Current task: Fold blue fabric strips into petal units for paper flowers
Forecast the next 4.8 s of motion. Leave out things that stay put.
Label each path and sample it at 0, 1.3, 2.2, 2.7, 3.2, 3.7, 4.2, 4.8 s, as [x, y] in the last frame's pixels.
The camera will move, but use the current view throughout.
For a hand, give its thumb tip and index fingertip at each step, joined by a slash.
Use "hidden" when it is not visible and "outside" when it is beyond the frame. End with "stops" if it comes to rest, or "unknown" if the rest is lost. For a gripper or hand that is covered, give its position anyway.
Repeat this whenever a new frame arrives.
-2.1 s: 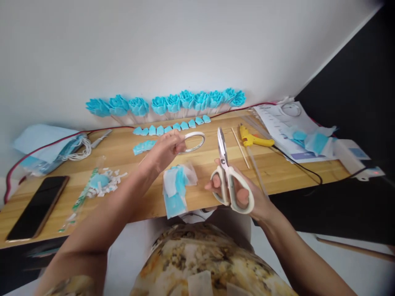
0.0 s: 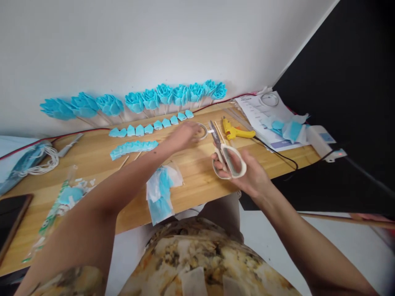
white-handled scissors: [222, 150] [190, 152] stops
folded blue fabric petal: hidden [163, 148] [158, 152] [165, 144] [156, 154] [155, 153] [156, 154] [156, 156]
small white piece of tape: [210, 132] hidden hidden hidden hidden hidden [195, 135] [185, 131]
right hand: [235, 147]/[219, 149] [165, 140]/[168, 143] [160, 143]/[161, 145] [167, 140]/[170, 143] [162, 137]/[165, 141] [206, 138]/[203, 139] [199, 136]/[198, 137] [187, 130]/[186, 133]

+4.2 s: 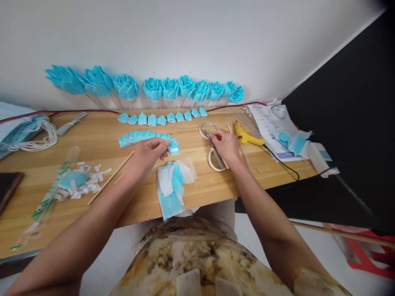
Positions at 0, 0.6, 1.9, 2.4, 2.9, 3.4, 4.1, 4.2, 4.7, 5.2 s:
folded blue fabric petal: [173, 147] [174, 150] [177, 208] [135, 216] [153, 149] [158, 154] stops
wooden skewer: hidden [116, 181] [111, 174] [142, 156] [173, 138] [169, 140] [170, 143] [169, 144] [171, 140] [169, 144]
left hand: [171, 142]/[168, 151] [174, 143]/[168, 154] [182, 196]/[172, 203] [132, 197]/[135, 211] [156, 140]/[151, 147] [158, 145]/[161, 145] [158, 148]/[163, 141] [157, 148]/[163, 142] [156, 146]/[162, 137] [157, 147]/[162, 137]
right hand: [213, 135]/[210, 136] [210, 128]/[205, 130] [129, 170]/[133, 163] [128, 160]/[139, 159] [187, 133]/[188, 136] [183, 136]/[185, 139] [182, 139]/[184, 143] [183, 139]/[184, 143] [184, 137]/[185, 140] [181, 139]/[184, 143]

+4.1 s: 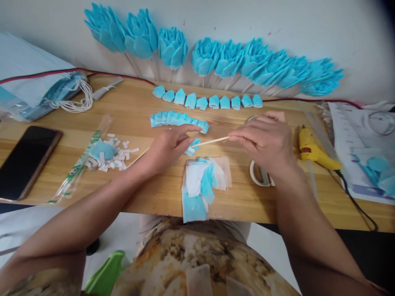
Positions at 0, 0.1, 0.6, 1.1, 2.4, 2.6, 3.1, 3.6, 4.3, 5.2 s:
folded blue fabric petal: [193, 146] [192, 147] [192, 145] [192, 148] [191, 146] [192, 146] [194, 140] [191, 140] [189, 132] [196, 134]
wooden skewer: [216, 141] [215, 141] [218, 136] [215, 140] [215, 140] [216, 139] [219, 137] [217, 137] [229, 123] [241, 112]
small white piece of tape: hidden hidden hidden hidden hidden hidden hidden hidden [241, 116] [196, 126]
left hand: [193, 140]/[201, 132] [192, 140]/[200, 132] [193, 136]/[200, 126] [193, 138]/[201, 126] [193, 136]/[199, 122] [198, 140]/[201, 121] [198, 149]/[204, 120] [195, 145]/[201, 118] [195, 139]/[195, 105] [203, 143]/[193, 102]
right hand: [230, 136]/[228, 141] [231, 137]/[228, 141] [233, 134]/[230, 136] [228, 136]/[228, 140] [225, 136]/[226, 138] [227, 135]/[227, 137] [229, 133]/[228, 137] [226, 134]/[226, 138] [244, 114]/[241, 120] [198, 123]/[199, 114]

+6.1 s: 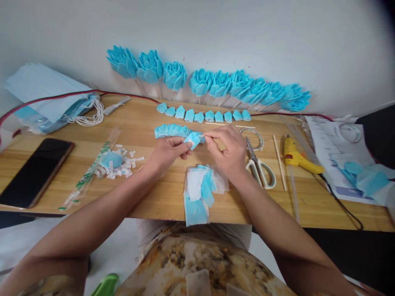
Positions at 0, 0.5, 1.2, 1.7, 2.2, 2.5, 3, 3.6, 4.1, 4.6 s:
left hand: [194, 143]/[189, 153] [194, 144]/[190, 154] [196, 144]/[190, 155] [195, 143]/[190, 154] [198, 146]/[193, 146] [197, 146]/[191, 148] [196, 143]/[193, 140] [194, 142]/[188, 143] [195, 142]/[190, 138] [198, 147]/[188, 146]
right hand: [208, 136]/[203, 139] [204, 139]/[200, 142] [202, 144]/[196, 144] [202, 139]/[199, 125] [200, 144]/[196, 126] [201, 143]/[194, 128] [202, 142]/[197, 126] [198, 144]/[194, 127] stops

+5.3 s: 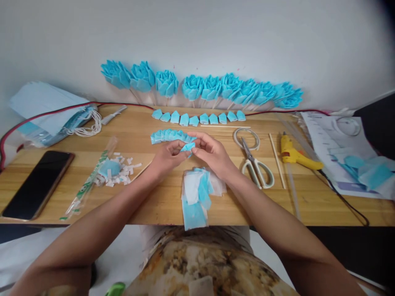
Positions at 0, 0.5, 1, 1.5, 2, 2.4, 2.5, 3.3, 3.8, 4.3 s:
left hand: [197, 153]/[188, 153] [196, 153]/[187, 153] [197, 153]/[187, 153] [193, 151]/[186, 151] [190, 148]/[183, 147] [186, 144]/[182, 146] [186, 144]/[182, 145] [193, 151]/[185, 147] [194, 154]/[188, 153] [187, 146]/[182, 148]
right hand: [192, 148]/[187, 135] [193, 147]/[188, 134] [194, 148]/[188, 136] [197, 145]/[192, 132] [190, 149]/[194, 151] [191, 148]/[200, 152] [191, 149]/[199, 152] [190, 149]/[196, 152] [196, 145]/[191, 139] [197, 144]/[193, 132]

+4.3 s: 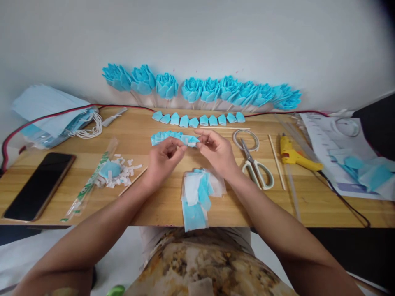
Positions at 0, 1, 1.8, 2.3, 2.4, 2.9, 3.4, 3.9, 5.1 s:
small white piece of tape: hidden hidden hidden [187, 138] [184, 141] [182, 145] [182, 145] [188, 143] [191, 148]
left hand: [187, 146]/[183, 148] [187, 149]/[188, 153] [186, 151]/[186, 154] [183, 140]/[182, 141] [185, 141]/[185, 139] [192, 150]/[181, 154] [190, 149]/[181, 154] [189, 146]/[185, 145] [190, 149]/[186, 152]
right hand: [197, 144]/[193, 133] [194, 149]/[186, 138] [194, 150]/[187, 137] [198, 143]/[195, 128] [196, 146]/[193, 130] [192, 148]/[188, 134] [194, 148]/[188, 133] [196, 146]/[191, 131] [194, 146]/[190, 134]

